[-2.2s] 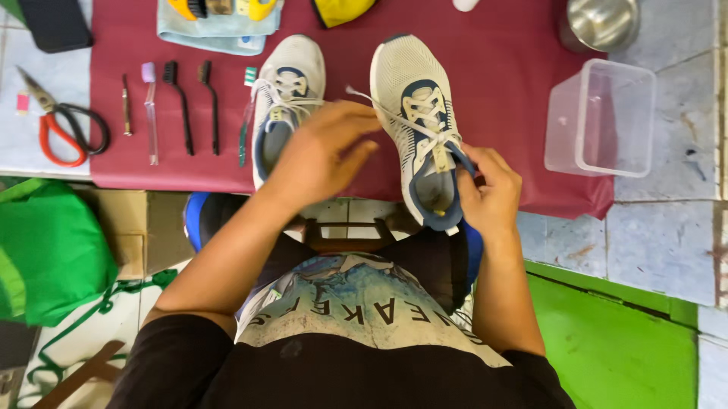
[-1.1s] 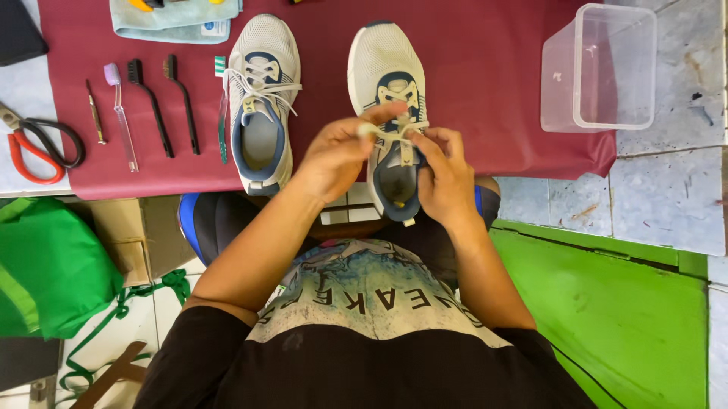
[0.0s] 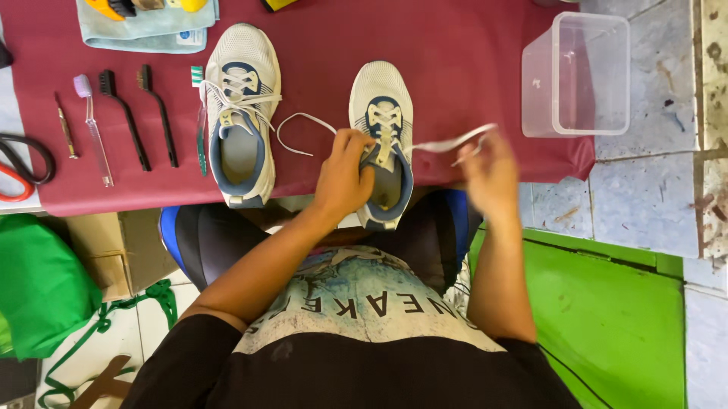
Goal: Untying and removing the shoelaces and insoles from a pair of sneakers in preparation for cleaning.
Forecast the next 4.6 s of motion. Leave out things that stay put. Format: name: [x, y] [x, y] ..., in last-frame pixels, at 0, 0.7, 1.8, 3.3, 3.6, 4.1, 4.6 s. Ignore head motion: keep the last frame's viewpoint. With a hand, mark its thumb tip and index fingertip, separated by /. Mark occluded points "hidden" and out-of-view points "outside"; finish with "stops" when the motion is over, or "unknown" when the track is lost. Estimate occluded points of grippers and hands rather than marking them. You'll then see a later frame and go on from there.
white and blue sneaker: [381, 142] [377, 147] [368, 141] [372, 150] [367, 147] stops
white shoelace: [398, 144] [385, 152] [370, 160] [385, 189] [395, 185] [350, 175] [370, 142]
left hand: [368, 176]/[375, 151] [358, 182]/[369, 167] [340, 159]/[345, 152] [345, 160]/[347, 154] [342, 156]/[343, 147] [342, 166]/[359, 147] [362, 174]/[374, 153]
right hand: [467, 152]/[481, 143] [412, 170]/[416, 165] [384, 185]/[380, 184] [422, 293]/[411, 286] [460, 298]/[464, 300] [406, 199]/[398, 195] [377, 185]/[384, 167]

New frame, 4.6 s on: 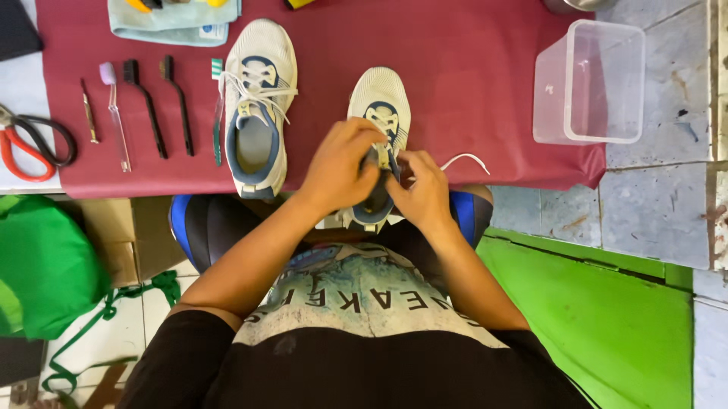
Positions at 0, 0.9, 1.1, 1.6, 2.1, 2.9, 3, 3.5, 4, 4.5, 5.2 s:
white shoelace: [383, 139] [399, 134] [404, 142] [397, 129] [402, 151] [401, 148] [403, 159] [384, 125] [383, 120] [389, 182] [389, 168]
left hand: [374, 169]/[387, 149] [400, 178]/[392, 162] [393, 188]/[390, 185] [409, 168]/[399, 165] [395, 197]/[391, 189] [401, 203]/[396, 198] [394, 237]/[387, 233] [414, 168]/[406, 154] [406, 177]/[403, 173] [407, 147]/[422, 119] [377, 153]/[378, 148]
right hand: [388, 181]/[395, 164] [411, 161]/[413, 150] [416, 163]/[418, 149] [411, 164]/[414, 147] [411, 162]/[419, 147] [413, 163]/[419, 144] [413, 164]/[417, 145] [411, 162]/[426, 134] [410, 161]/[412, 143] [409, 160]/[413, 148] [404, 160]/[396, 138]

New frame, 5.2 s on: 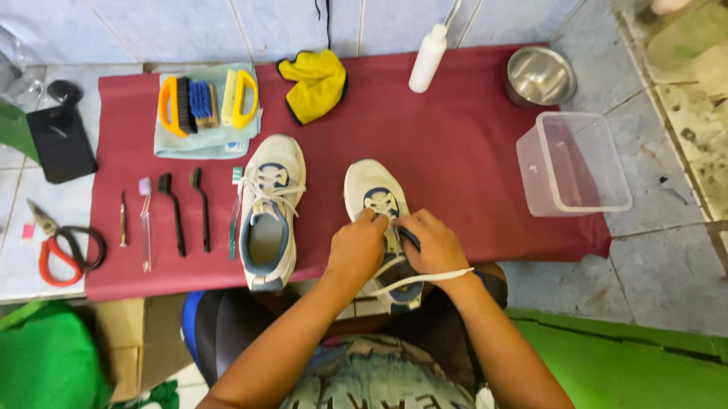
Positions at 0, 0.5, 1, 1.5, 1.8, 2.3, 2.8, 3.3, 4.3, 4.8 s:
white shoelace: [394, 256] [357, 219] [403, 231] [420, 214] [394, 219] [395, 218] [404, 217] [398, 219] [390, 217] [397, 221]
left hand: [380, 243]/[381, 238] [301, 182]/[299, 200] [387, 264]/[383, 226] [376, 265]/[380, 233] [384, 254]/[386, 229] [386, 241]/[385, 238] [400, 236]/[399, 230] [399, 232]/[395, 230] [381, 217]/[378, 220] [405, 241]/[405, 225]
right hand: [406, 248]/[397, 228] [410, 240]/[407, 228] [437, 202]/[432, 208] [492, 199]/[538, 159] [405, 252]/[412, 228] [405, 240]/[415, 231] [409, 239]/[412, 235] [409, 238]/[412, 237] stops

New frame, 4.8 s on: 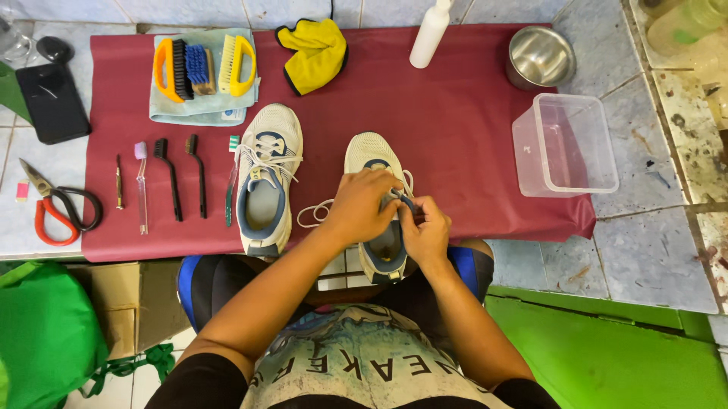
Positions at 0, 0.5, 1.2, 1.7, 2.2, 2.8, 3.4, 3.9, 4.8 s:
white shoelace: [392, 191] [386, 188] [390, 187] [351, 175] [338, 196] [352, 195] [350, 199] [373, 186] [390, 173]
left hand: [399, 211]/[400, 196] [378, 205]/[375, 201] [391, 207]/[388, 197] [290, 156]/[282, 158] [392, 202]/[393, 199] [338, 210]/[345, 190] [299, 169]/[286, 186] [373, 209]/[366, 217] [367, 231]/[362, 195]
right hand: [404, 210]/[406, 212] [404, 210]/[405, 212] [401, 211]/[403, 211] [405, 209]/[407, 209] [405, 211]/[407, 209] [408, 207]/[414, 205] [406, 208]/[411, 200] [393, 209]/[385, 192] [459, 142]/[457, 137]

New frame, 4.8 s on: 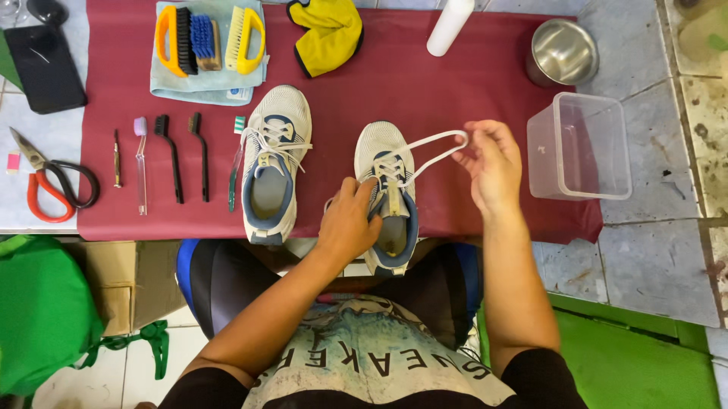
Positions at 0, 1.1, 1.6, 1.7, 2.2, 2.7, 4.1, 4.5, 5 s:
white shoelace: [407, 168] [393, 169] [400, 175] [400, 176] [402, 174] [394, 165] [419, 172] [413, 172] [387, 181]
left hand: [376, 225]/[373, 188] [372, 207]/[373, 205] [377, 204]/[374, 204] [381, 205]/[379, 205] [376, 202]/[372, 204] [376, 203]/[375, 201] [369, 197]/[366, 196] [371, 201]/[368, 185] [356, 177]/[361, 172]
right hand: [478, 139]/[477, 134] [390, 198]/[395, 198] [409, 191]/[412, 186] [405, 193]/[402, 176] [420, 176]/[420, 177] [389, 193]/[398, 197] [500, 158]/[500, 159] [485, 143]/[480, 150] [417, 201]/[418, 186]

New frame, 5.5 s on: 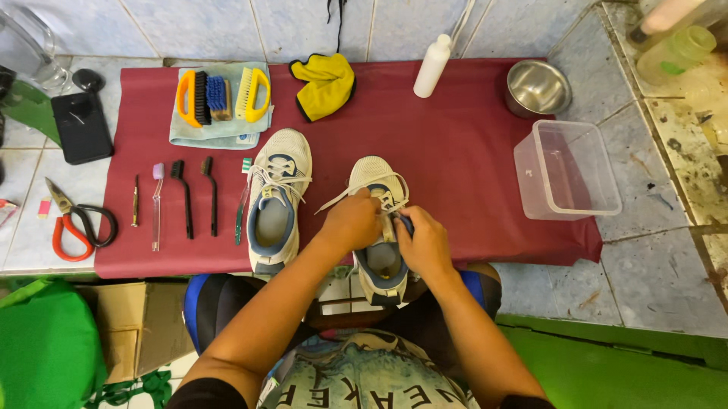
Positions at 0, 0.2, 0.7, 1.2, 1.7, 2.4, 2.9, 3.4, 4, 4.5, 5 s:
white shoelace: [384, 202] [384, 200] [383, 206] [386, 210] [381, 206] [367, 206] [337, 172] [366, 205] [379, 209] [392, 214] [423, 205]
left hand: [378, 225]/[376, 220] [378, 229]/[377, 218] [374, 210]/[375, 217] [381, 230]/[379, 214] [375, 222]/[373, 219] [361, 179]/[364, 194] [256, 130]/[270, 130] [352, 200]/[351, 195] [370, 239]/[377, 218] [359, 248]/[372, 224] [351, 244]/[358, 220]
right hand: [398, 227]/[401, 219] [400, 227]/[403, 224] [403, 227]/[404, 222] [401, 226]/[402, 221] [405, 227]/[407, 218] [409, 226]/[411, 216] [402, 221]/[402, 219] [395, 227]/[388, 213] [401, 214]/[407, 210] [442, 188]/[445, 198] [568, 152]/[582, 148]

